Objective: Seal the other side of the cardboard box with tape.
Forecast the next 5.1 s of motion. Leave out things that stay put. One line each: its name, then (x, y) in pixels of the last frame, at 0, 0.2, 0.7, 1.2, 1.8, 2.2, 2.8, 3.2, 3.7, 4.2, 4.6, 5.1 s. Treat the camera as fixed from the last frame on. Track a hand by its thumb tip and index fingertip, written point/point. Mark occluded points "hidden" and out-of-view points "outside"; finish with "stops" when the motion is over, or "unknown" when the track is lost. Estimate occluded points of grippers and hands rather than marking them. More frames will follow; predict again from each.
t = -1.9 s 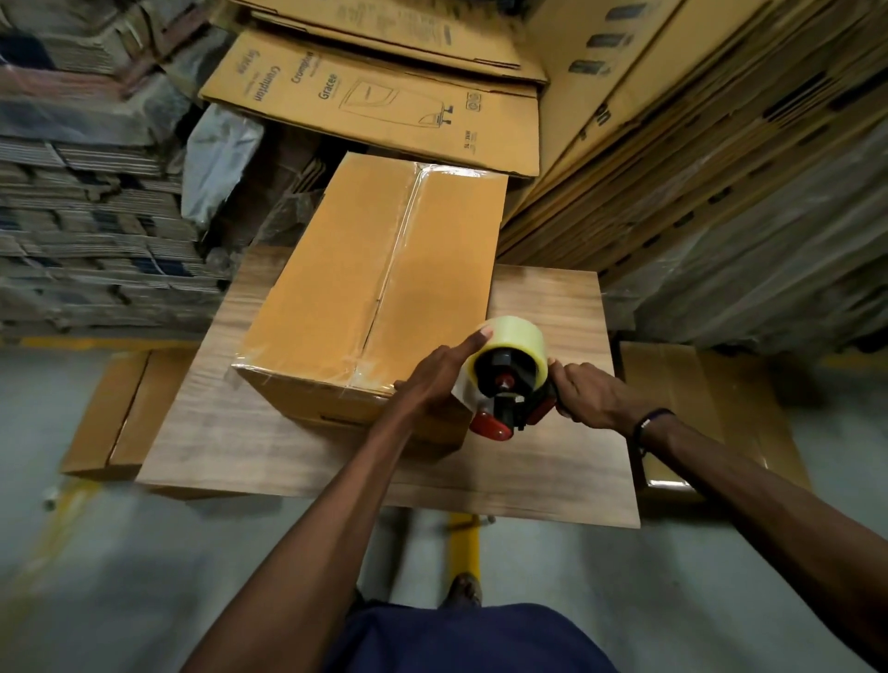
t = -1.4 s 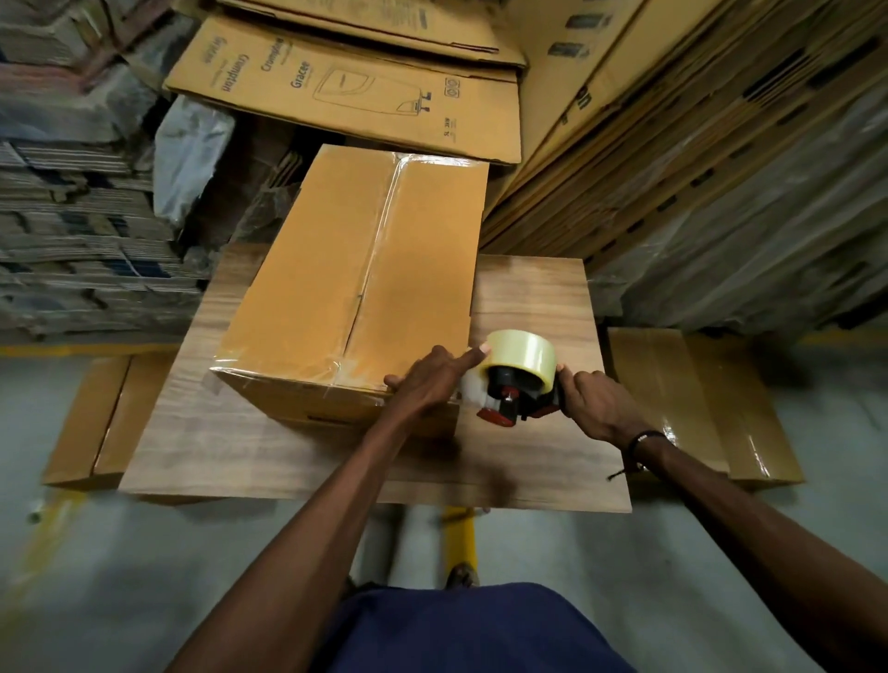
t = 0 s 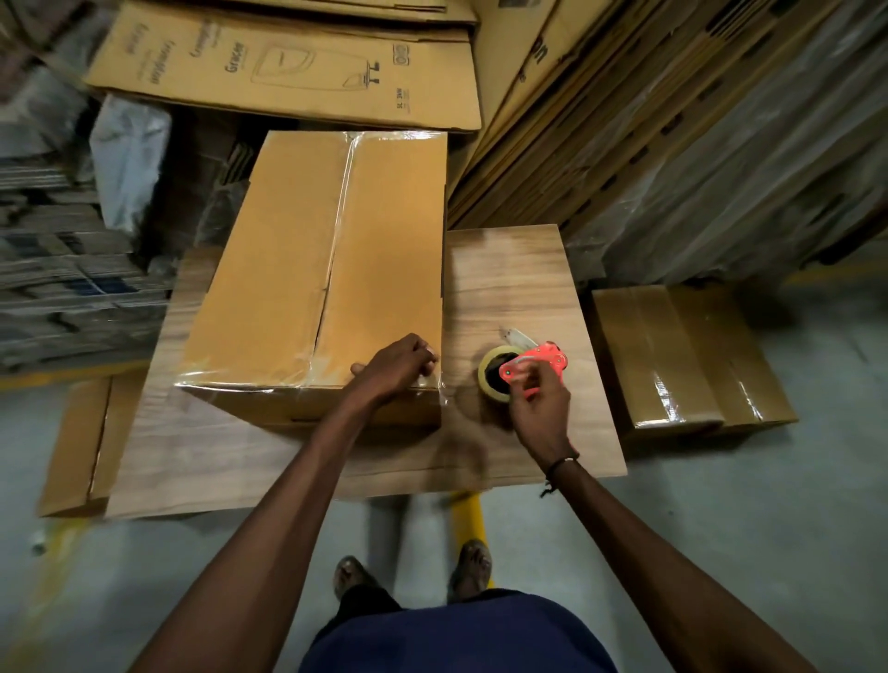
red and black tape dispenser: (522, 368) (518, 387) stops
wide brown cardboard box: (330, 266) (330, 266) (324, 268) (315, 270) stops
left hand: (428, 345)/(432, 360) (430, 346)/(435, 360) (418, 364)/(431, 365) (319, 354)/(327, 351) (290, 386)/(296, 374) (285, 408)/(298, 376) (206, 394)/(222, 356) (186, 393)/(215, 355) (177, 409)/(208, 348) (176, 390)/(197, 361) (170, 402)/(194, 363) (226, 394)/(201, 346)
right hand: (519, 380)/(520, 372) (458, 373)/(448, 383) (445, 381)/(446, 383) (457, 370)/(462, 372) (320, 388)/(321, 381) (348, 404)/(327, 379) (378, 395)/(374, 360) (410, 396)/(383, 359) (431, 400)/(387, 358) (420, 389)/(384, 359) (430, 397)/(384, 357) (407, 395)/(389, 348)

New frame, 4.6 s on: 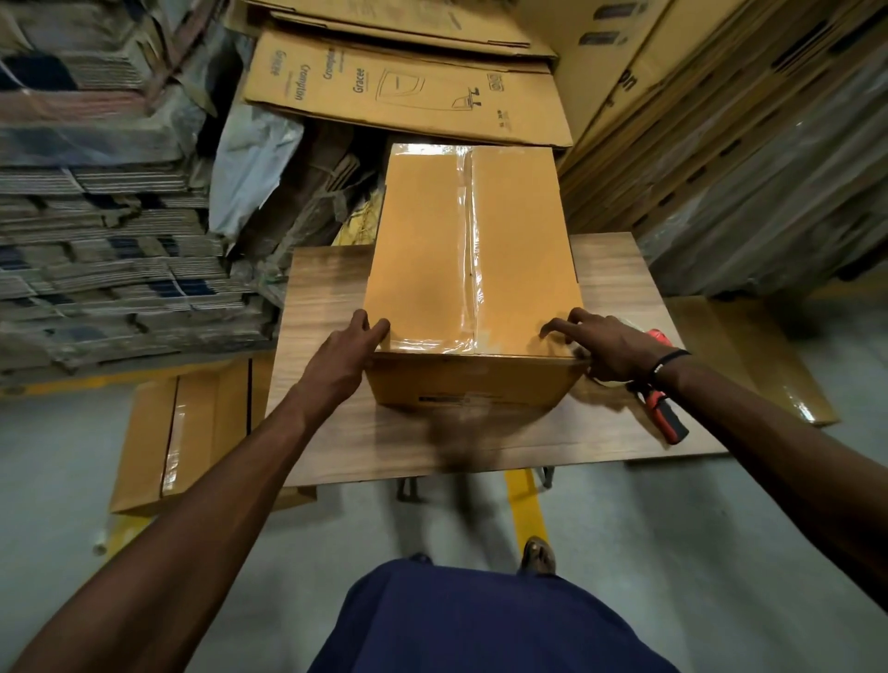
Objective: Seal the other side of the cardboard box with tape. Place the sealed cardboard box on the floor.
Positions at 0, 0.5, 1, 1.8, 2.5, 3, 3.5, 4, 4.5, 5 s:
wide brown cardboard box: (473, 258) (473, 258) (473, 258) (472, 255) (472, 258) (504, 238) outside outside outside outside
left hand: (356, 369)/(379, 334) (404, 363)/(383, 320) (447, 342)/(355, 309) (405, 345)/(362, 318) (404, 251)/(393, 259) (407, 227)/(400, 221) (782, 200)/(744, 163) outside outside outside/(832, 291)
right hand: (585, 367)/(544, 331) (568, 364)/(549, 324) (496, 338)/(585, 324) (522, 349)/(583, 320) (542, 273)/(562, 266) (614, 256)/(630, 237) outside outside outside outside

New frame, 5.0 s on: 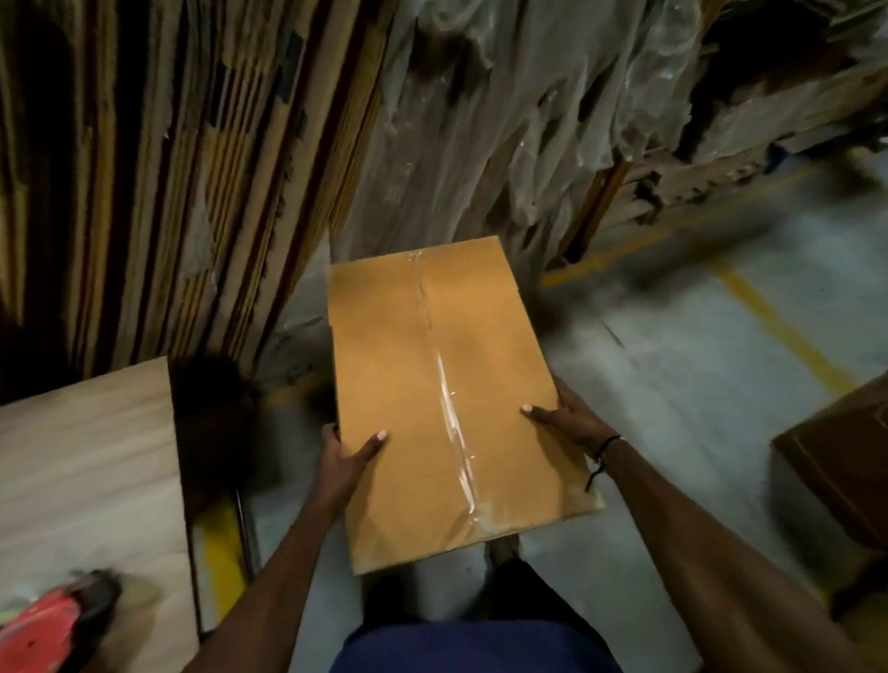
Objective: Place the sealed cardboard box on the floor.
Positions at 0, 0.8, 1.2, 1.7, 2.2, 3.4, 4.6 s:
wide brown cardboard box: (445, 395) (393, 402) (391, 406) (402, 401) stops
left hand: (389, 431)/(345, 422) (361, 437)/(332, 439) (361, 446)/(333, 442) (373, 438)/(343, 436) (354, 422)/(340, 411) outside unknown
right hand: (521, 411)/(535, 386) (451, 402)/(450, 390) (443, 412)/(446, 391) (449, 409)/(460, 384) (422, 367)/(427, 354) outside outside

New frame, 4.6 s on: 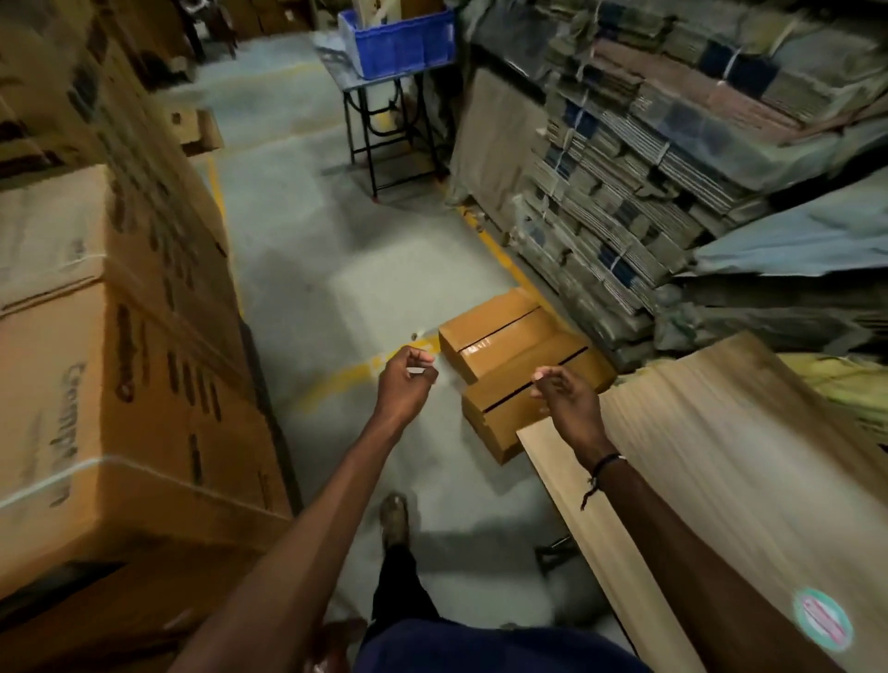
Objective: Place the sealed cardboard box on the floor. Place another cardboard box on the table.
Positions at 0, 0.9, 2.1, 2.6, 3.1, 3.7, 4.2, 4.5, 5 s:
long narrow brown cardboard box: (527, 391) (527, 391) (539, 371) (550, 271) (562, 203) (697, 391) (880, 504) (885, 515) outside
left hand: (434, 372)/(432, 365) (504, 314)/(494, 311) (522, 358)/(518, 337) (530, 259)/(531, 233) (550, 184)/(562, 144) (710, 359)/(763, 297) outside outside (882, 496)/outside
right hand: (538, 377)/(536, 377) (561, 341)/(582, 358) (541, 372)/(563, 394) (551, 267)/(583, 298) (574, 191)/(622, 239) (720, 423)/(737, 518) outside (879, 544)/outside outside

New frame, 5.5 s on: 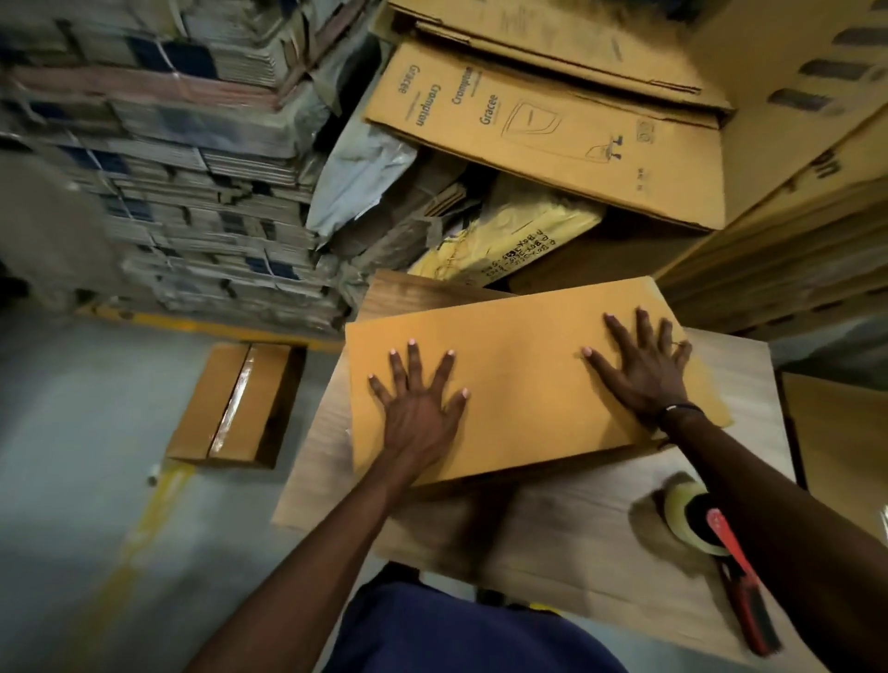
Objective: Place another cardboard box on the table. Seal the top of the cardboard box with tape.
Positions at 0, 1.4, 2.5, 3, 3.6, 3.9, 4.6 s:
red and black tape dispenser: (710, 530) (725, 524) (835, 360) (595, 264) (423, 268) (443, 276) (440, 312)
left hand: (462, 391)/(447, 352) (807, 498)/(808, 486) (731, 330)/(734, 341) (543, 318)/(557, 311) (380, 318)/(379, 311) (338, 279)/(341, 288) (353, 296)/(350, 304)
right hand: (592, 351)/(612, 318) (752, 568)/(778, 567) outside/(879, 436) (662, 274)/(628, 314) (456, 260)/(450, 313) (471, 261)/(473, 323) (467, 303)/(483, 329)

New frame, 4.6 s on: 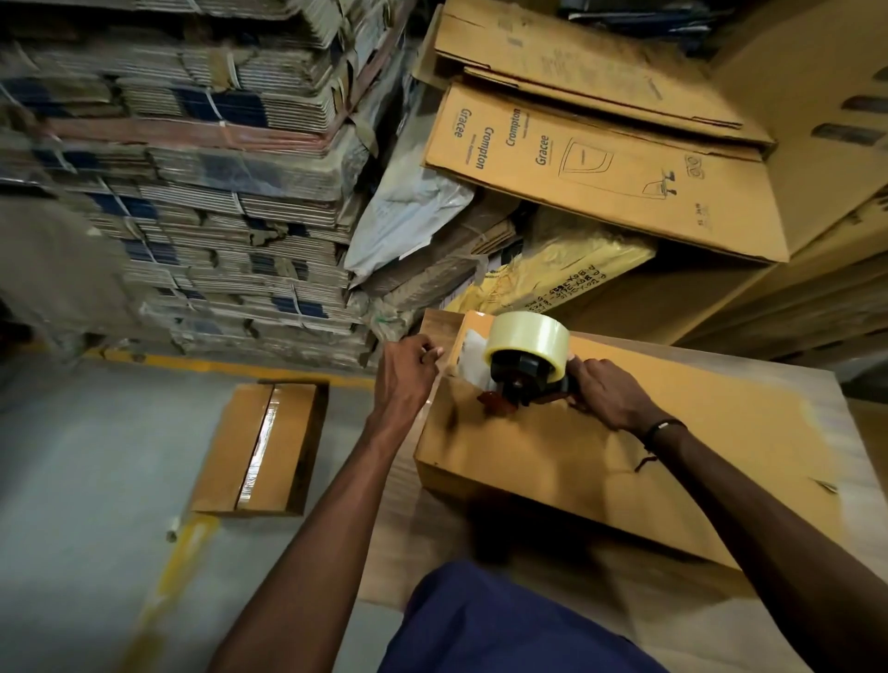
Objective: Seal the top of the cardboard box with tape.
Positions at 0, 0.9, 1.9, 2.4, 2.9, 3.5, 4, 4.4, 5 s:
red and black tape dispenser: (522, 361) (519, 365) (651, 400) (697, 415) (783, 438) outside outside outside outside
long narrow brown cardboard box: (624, 437) (624, 437) (628, 448) (627, 448) (656, 450) (666, 448) (657, 446) stops
left hand: (436, 350)/(434, 359) (422, 374)/(429, 374) (564, 420)/(519, 371) (623, 462)/(581, 398) (786, 524)/(737, 446) (804, 524)/(739, 439) (862, 539)/(840, 456) (869, 541)/(832, 453) (855, 536)/(853, 457)
right hand: (571, 356)/(575, 379) (561, 355)/(573, 394) (710, 394)/(708, 434) (765, 416)/(755, 438) (872, 452)/(842, 463) outside outside outside outside

